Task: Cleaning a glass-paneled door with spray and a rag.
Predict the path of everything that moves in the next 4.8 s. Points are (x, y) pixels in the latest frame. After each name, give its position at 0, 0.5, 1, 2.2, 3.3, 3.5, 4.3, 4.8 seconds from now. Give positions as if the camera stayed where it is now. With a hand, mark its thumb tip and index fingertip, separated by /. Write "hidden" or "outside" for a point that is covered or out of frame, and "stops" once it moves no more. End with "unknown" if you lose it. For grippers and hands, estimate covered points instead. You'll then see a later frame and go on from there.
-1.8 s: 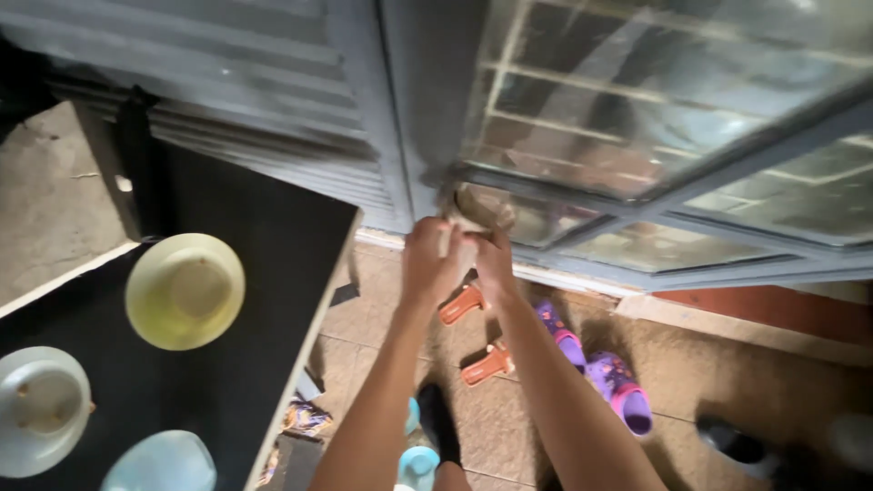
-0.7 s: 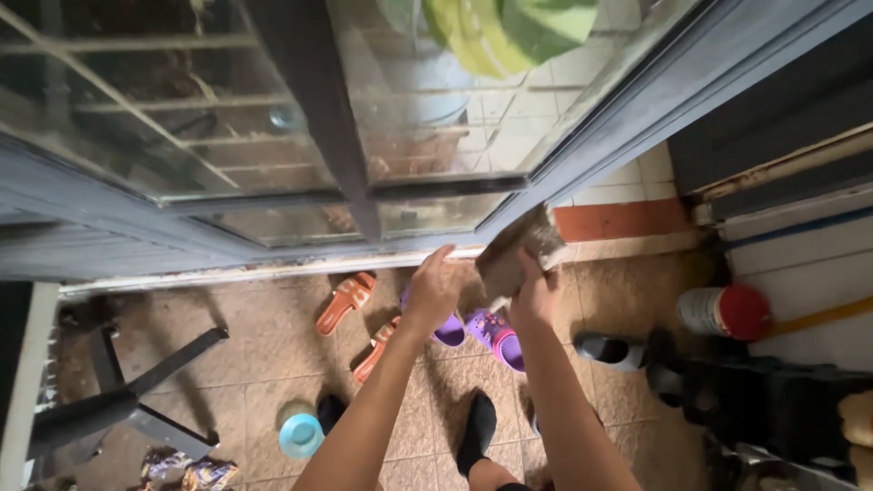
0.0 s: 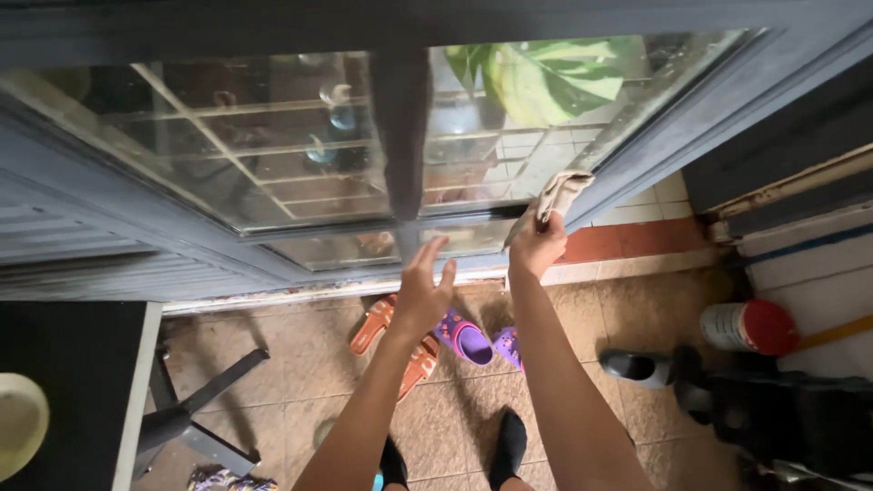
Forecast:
beige cloth rag: (557, 198) (382, 310) outside hidden outside outside hidden hidden
translucent spray bottle with purple nozzle: outside outside outside outside (185, 325) (103, 290) hidden hidden
left hand: (451, 261)/(445, 236) (316, 332)/(302, 306) outside outside outside outside unknown
right hand: (533, 201)/(533, 218) (423, 291)/(423, 261) (188, 472)/(184, 438) outside outside outside unknown

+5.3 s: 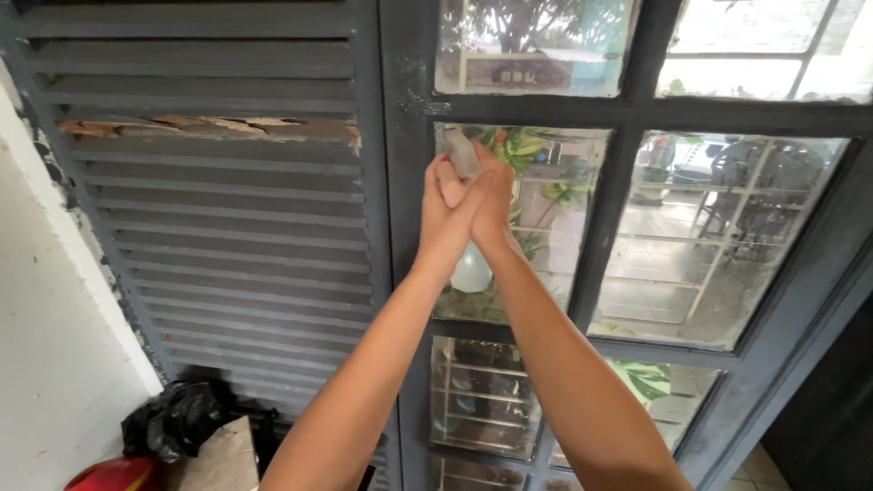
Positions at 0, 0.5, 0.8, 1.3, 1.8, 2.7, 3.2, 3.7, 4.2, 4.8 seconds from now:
translucent spray bottle with purple nozzle: (467, 211) (577, 232) (654, 248) (765, 266) (818, 279) (806, 449) outside (584, 442) (572, 390) (622, 253)
left hand: (485, 178)/(452, 151) (607, 201)/(566, 165) (694, 218)/(648, 181) (818, 241)/(780, 203) outside/(821, 212) (853, 454)/(793, 387) outside/(714, 448) (605, 465)/(570, 409) (590, 405)/(562, 353) (645, 275)/(601, 217)
right hand: (446, 163)/(457, 161) (561, 179)/(570, 179) (639, 194)/(646, 192) (759, 207)/(764, 197) (812, 222)/(819, 203) (799, 397)/(799, 381) (708, 446)/(705, 433) (569, 418)/(571, 418) (556, 359)/(563, 345) (605, 227)/(610, 207)

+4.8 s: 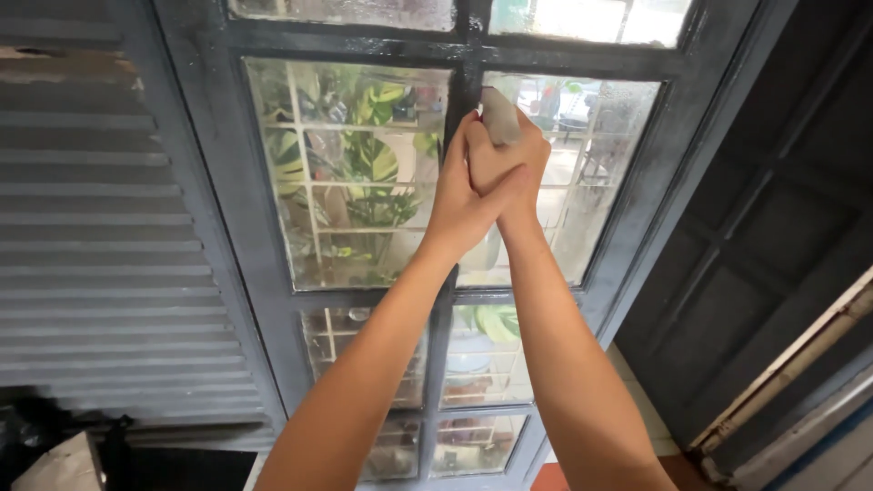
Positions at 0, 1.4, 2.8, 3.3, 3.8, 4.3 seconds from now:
translucent spray bottle with purple nozzle: (499, 150) (281, 357) (355, 175) (249, 40) outside outside
left hand: (522, 174)/(477, 110) (294, 339)/(256, 301) (391, 168)/(317, 89) outside outside outside
right hand: (479, 122)/(485, 96) (248, 317)/(266, 316) (312, 125)/(327, 110) outside outside outside

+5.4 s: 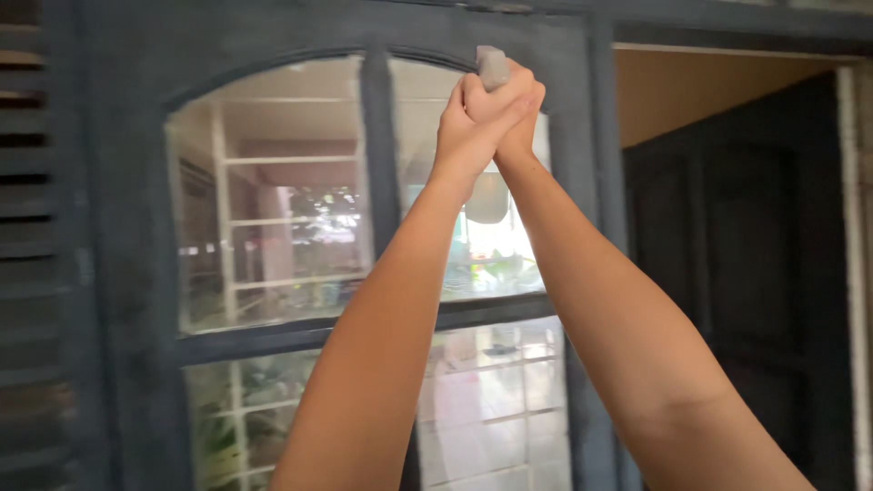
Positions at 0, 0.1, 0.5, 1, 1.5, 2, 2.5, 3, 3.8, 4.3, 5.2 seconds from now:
translucent spray bottle with purple nozzle: (488, 136) (499, 135) (550, 154) (587, 231) (611, 337) (582, 345) (446, 207) (469, 316) outside outside outside
left hand: (526, 101)/(490, 75) (538, 102)/(502, 77) (585, 122)/(543, 101) (614, 223)/(581, 184) (586, 362)/(623, 373) (563, 371)/(592, 377) (424, 230)/(450, 239) (449, 341)/(476, 343) outside outside outside
right hand: (476, 77)/(494, 89) (487, 77)/(502, 90) (534, 101)/(549, 110) (568, 183)/(569, 163) (595, 284)/(591, 262) (555, 294)/(548, 286) (434, 139)/(432, 149) (454, 264)/(449, 243) outside outside outside

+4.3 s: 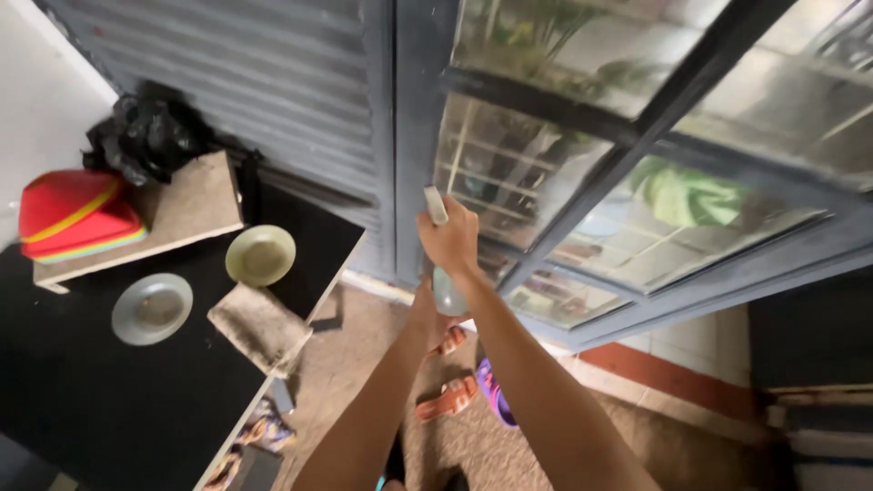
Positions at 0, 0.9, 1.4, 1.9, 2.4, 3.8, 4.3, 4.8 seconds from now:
translucent spray bottle with purple nozzle: (443, 256) (487, 284) (538, 284) (516, 320) (695, 320) (585, 355) (545, 332) (494, 310)
left hand: (437, 275)/(460, 276) (470, 296)/(488, 297) (515, 296)/(531, 310) (506, 325)/(521, 338) (649, 313)/(656, 319) (568, 356)/(569, 362) (525, 337)/(527, 342) (478, 320)/(488, 327)
right hand: (426, 209)/(435, 210) (481, 248)/(489, 228) (542, 235)/(545, 226) (515, 271)/(518, 273) (719, 289)/(732, 267) (596, 335)/(594, 332) (551, 307)/(550, 309) (493, 277)/(491, 283)

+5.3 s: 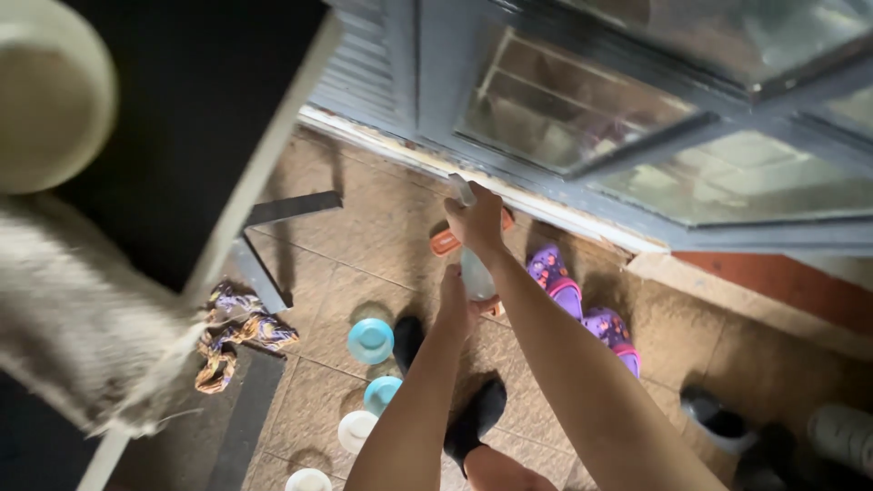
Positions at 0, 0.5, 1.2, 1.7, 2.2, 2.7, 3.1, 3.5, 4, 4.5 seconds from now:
beige cloth rag: (85, 321) (85, 321) (85, 321) (85, 321) (214, 299) (233, 259) (292, 220) hidden outside hidden
translucent spray bottle with purple nozzle: (472, 245) (417, 251) hidden hidden hidden hidden hidden hidden hidden hidden
left hand: (460, 267)/(479, 262) (438, 230)/(470, 222) unknown
right hand: (450, 199)/(457, 196) (413, 152)/(422, 130) unknown

